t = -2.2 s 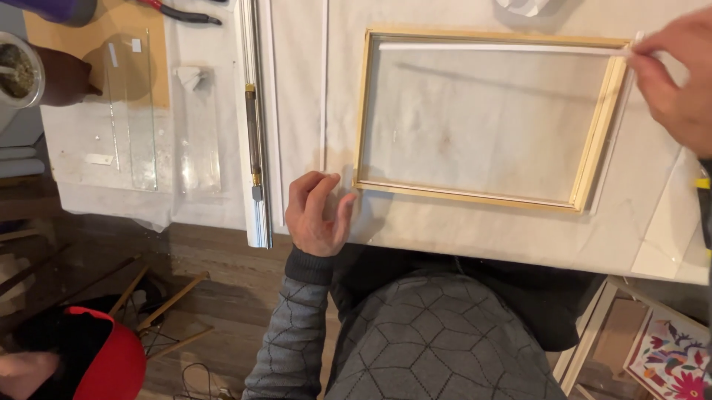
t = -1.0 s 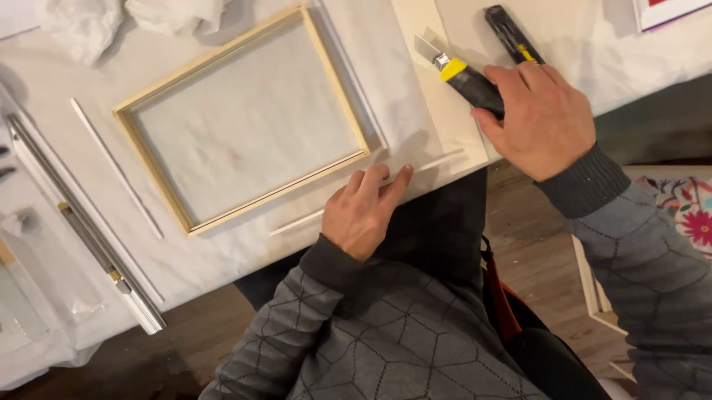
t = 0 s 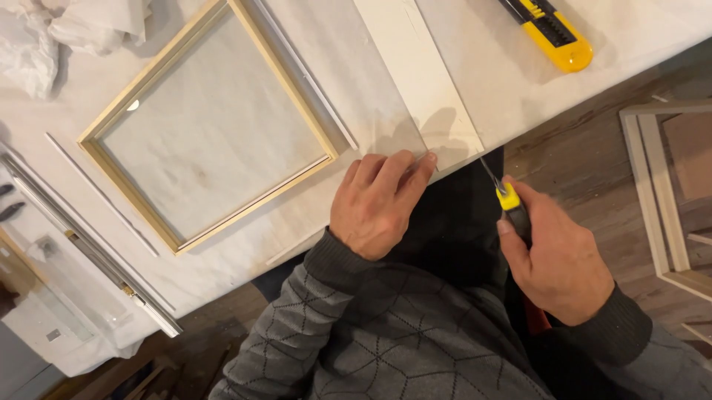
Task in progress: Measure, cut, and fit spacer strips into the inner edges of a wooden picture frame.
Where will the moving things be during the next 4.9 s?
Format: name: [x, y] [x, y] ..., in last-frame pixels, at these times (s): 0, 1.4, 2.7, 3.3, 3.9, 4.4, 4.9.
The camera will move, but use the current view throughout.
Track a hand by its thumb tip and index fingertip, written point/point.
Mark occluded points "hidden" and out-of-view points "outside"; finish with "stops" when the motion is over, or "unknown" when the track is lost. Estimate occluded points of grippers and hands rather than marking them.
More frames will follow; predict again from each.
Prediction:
long white spacer strip: [323, 230] [327, 226] [362, 253] [238, 306] [206, 333] [241, 259] [299, 270]
black-handled utility knife with yellow collar: [515, 213] [485, 207] [546, 200] [633, 180] [504, 169] [492, 216] [471, 298]
left hand: [416, 184]/[431, 151] [414, 183]/[436, 147] [378, 234]/[382, 205] [220, 278]/[210, 257] [179, 313]/[163, 298] [234, 277]/[220, 254] [289, 276]/[294, 264]
right hand: [501, 225]/[518, 179] [482, 235]/[466, 177] [514, 186]/[538, 167] [603, 169]/[619, 175] [506, 140]/[531, 133] unknown

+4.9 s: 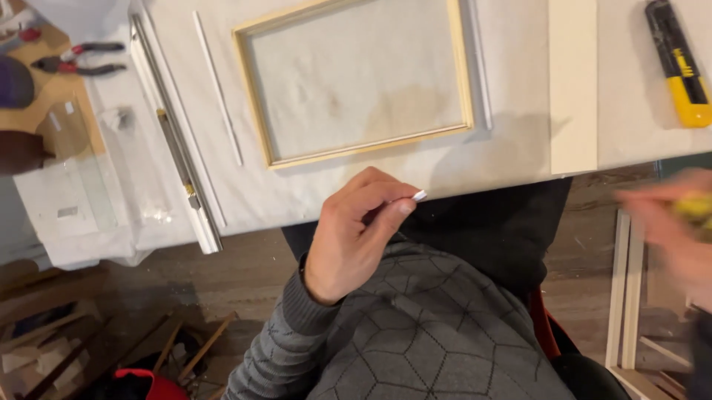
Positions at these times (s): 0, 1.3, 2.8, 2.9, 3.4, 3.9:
long white spacer strip: [416, 198] [326, 237] [313, 256] [313, 256] [352, 215] [352, 206]
black-handled utility knife with yellow collar: [694, 208] [382, 208] [429, 216] [428, 216] [433, 214] [423, 213]
left hand: [403, 201]/[412, 191] [360, 216]/[358, 208] [366, 222]/[348, 205] [365, 221]/[349, 205] [368, 223]/[352, 200] [357, 217]/[358, 196]
right hand: [610, 220]/[617, 160] [384, 213]/[391, 208] [383, 208]/[384, 203] [383, 207]/[388, 206] [393, 207]/[397, 206] [403, 218]/[406, 186]

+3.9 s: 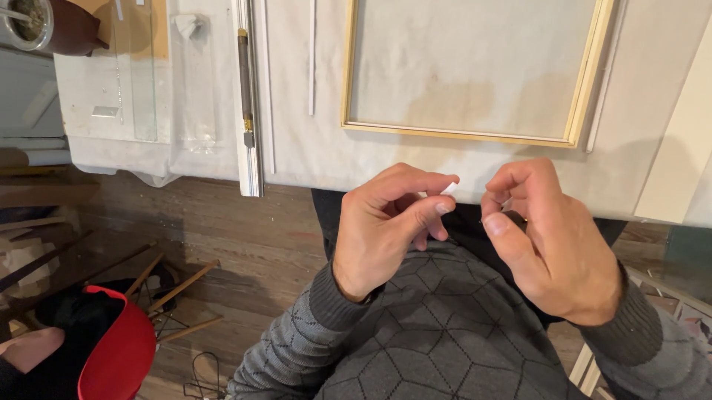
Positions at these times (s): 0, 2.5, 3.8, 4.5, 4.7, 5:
long white spacer strip: [445, 191] [396, 210] [461, 197] [478, 228] [437, 232] [389, 246]
black-handled utility knife with yellow collar: [514, 220] outside [627, 247] [507, 275] [535, 264] [489, 251]
left hand: [447, 204]/[454, 183] [513, 231]/[514, 211] [391, 209]/[380, 171] [476, 244]/[491, 212] [464, 242]/[477, 220] [449, 253]/[451, 231]
right hand: [490, 219]/[501, 188] [652, 288]/[650, 267] [592, 211]/[588, 203] [537, 226]/[499, 221] [563, 227]/[531, 212] [492, 240]/[489, 218]

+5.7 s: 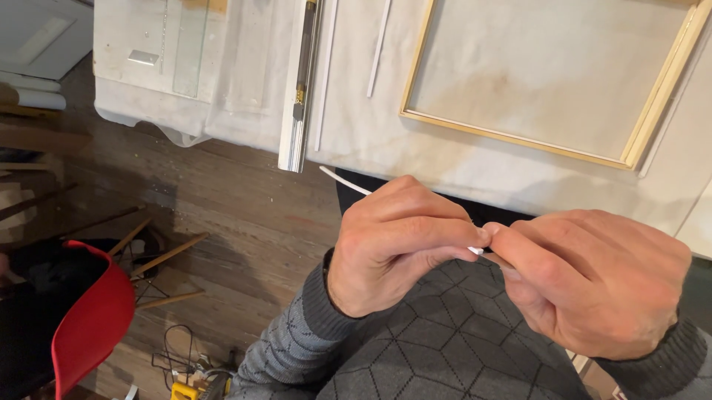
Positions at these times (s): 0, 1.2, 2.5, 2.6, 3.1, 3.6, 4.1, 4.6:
long white spacer strip: [367, 192] [376, 194] [427, 195] [429, 192] [433, 193] [432, 195] [427, 199] [421, 203]
black-handled utility knife with yellow collar: [503, 262] [513, 272] [501, 237] [495, 234] [500, 234] [497, 235] [495, 235] [486, 239]
left hand: [474, 258]/[479, 234] [487, 268]/[490, 247] [424, 201]/[431, 199] [422, 202]/[432, 199] [423, 201]/[433, 201] [421, 202]/[432, 202] [418, 206]/[427, 204] [413, 213]/[422, 207]
right hand: [513, 247]/[498, 225] [511, 259]/[513, 238] [497, 250]/[500, 196] [497, 251]/[489, 195] [503, 252]/[491, 196] [505, 254]/[489, 199] [506, 257]/[485, 201] [500, 259]/[480, 206]

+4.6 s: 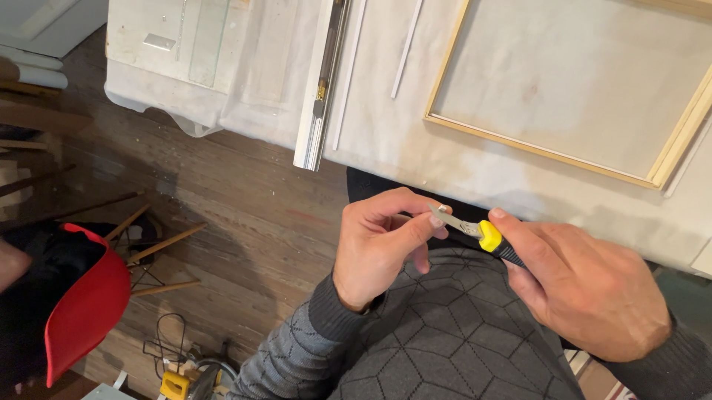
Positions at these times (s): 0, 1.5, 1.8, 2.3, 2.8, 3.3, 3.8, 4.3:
long white spacer strip: [442, 208] [364, 212] [315, 220] [303, 206] [347, 188] [375, 187] [355, 219] [344, 208]
black-handled utility knife with yellow collar: [505, 249] [466, 236] [437, 235] [469, 223] [546, 187] [585, 184] [549, 217] [517, 239]
left hand: [433, 217]/[442, 212] [364, 223]/[372, 211] [259, 190]/[259, 174] [184, 177]/[179, 162] [212, 193]/[210, 188] [230, 217]/[211, 192] [450, 227]/[467, 194] [453, 235]/[458, 217]
right hand: [516, 270]/[502, 215] [451, 252]/[449, 214] [419, 255]/[413, 235] [442, 248]/[443, 238] [492, 200]/[503, 188] [529, 180]/[550, 182] [492, 221]/[503, 210] [512, 231]/[511, 205]

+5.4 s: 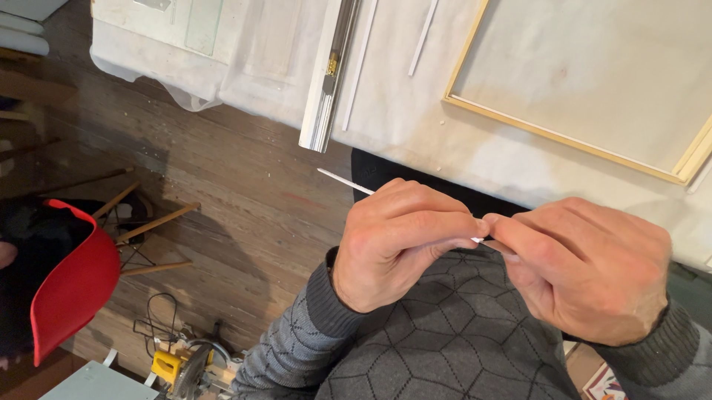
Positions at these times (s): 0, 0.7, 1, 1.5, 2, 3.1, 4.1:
long white spacer strip: [367, 191] [370, 191] [370, 191] [371, 192] [372, 192] [425, 182] [428, 183]
black-handled utility knife with yellow collar: [501, 248] [504, 253] [504, 253] [506, 255] [505, 255] [485, 219] [488, 218]
left hand: [469, 243]/[474, 229] [476, 249]/[480, 230] [477, 249]/[480, 230] [480, 253]/[484, 234] [479, 257]/[484, 236] [418, 192]/[425, 187] [419, 194]/[425, 191]
right hand: [510, 242]/[497, 220] [508, 243]/[500, 223] [504, 242]/[499, 222] [508, 244]/[504, 229] [507, 249]/[501, 228] [488, 235]/[476, 179] [498, 239]/[475, 180]

